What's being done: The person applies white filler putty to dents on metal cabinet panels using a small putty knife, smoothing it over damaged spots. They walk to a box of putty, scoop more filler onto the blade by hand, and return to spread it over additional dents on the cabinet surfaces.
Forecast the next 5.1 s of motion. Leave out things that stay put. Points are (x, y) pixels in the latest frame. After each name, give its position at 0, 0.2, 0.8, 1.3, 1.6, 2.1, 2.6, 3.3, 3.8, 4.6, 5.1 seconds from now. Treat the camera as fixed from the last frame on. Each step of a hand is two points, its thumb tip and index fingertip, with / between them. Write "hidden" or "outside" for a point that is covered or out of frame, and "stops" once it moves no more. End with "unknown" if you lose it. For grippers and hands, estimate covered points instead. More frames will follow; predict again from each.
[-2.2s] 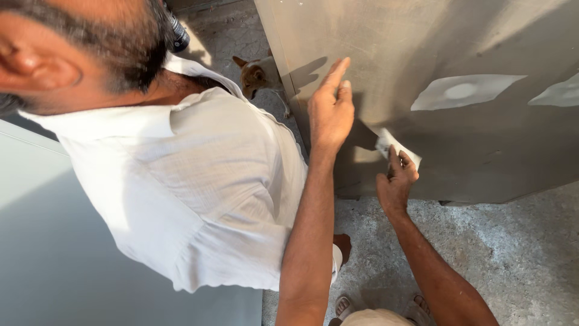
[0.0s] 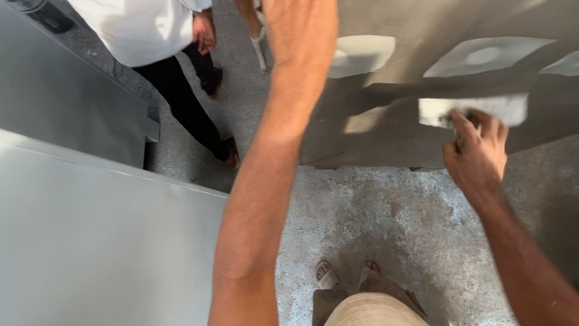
putty knife with wide blade: (472, 112) (460, 182) (402, 127) (401, 121) (448, 88) (345, 121) (339, 101) (321, 89) (403, 107) (483, 104) (546, 87)
right hand: (454, 146)/(458, 117) (459, 180)/(467, 163) (387, 148)/(382, 138) (390, 137)/(394, 120) (414, 110)/(449, 87) (338, 135)/(339, 111) (327, 119)/(320, 104) (335, 117)/(332, 108) (397, 131)/(389, 123) (449, 123)/(463, 103) (499, 109)/(545, 87)

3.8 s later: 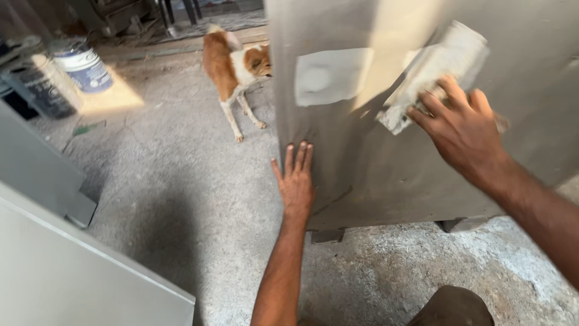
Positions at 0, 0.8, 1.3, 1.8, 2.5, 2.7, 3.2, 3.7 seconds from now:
putty knife with wide blade: (434, 80) (530, 87) outside (463, 113) outside outside outside outside
left hand: (299, 181)/(308, 145) (410, 155)/(410, 142) (413, 149)/(409, 138) (416, 152)/(415, 136) (430, 164)/(467, 142) (427, 172)/(462, 146) (430, 175)/(463, 146) (442, 168)/(469, 143)
right hand: (435, 119)/(417, 113) (489, 127)/(503, 89) (554, 89)/outside (450, 144)/(460, 102) outside (575, 102)/outside outside (569, 129)/outside

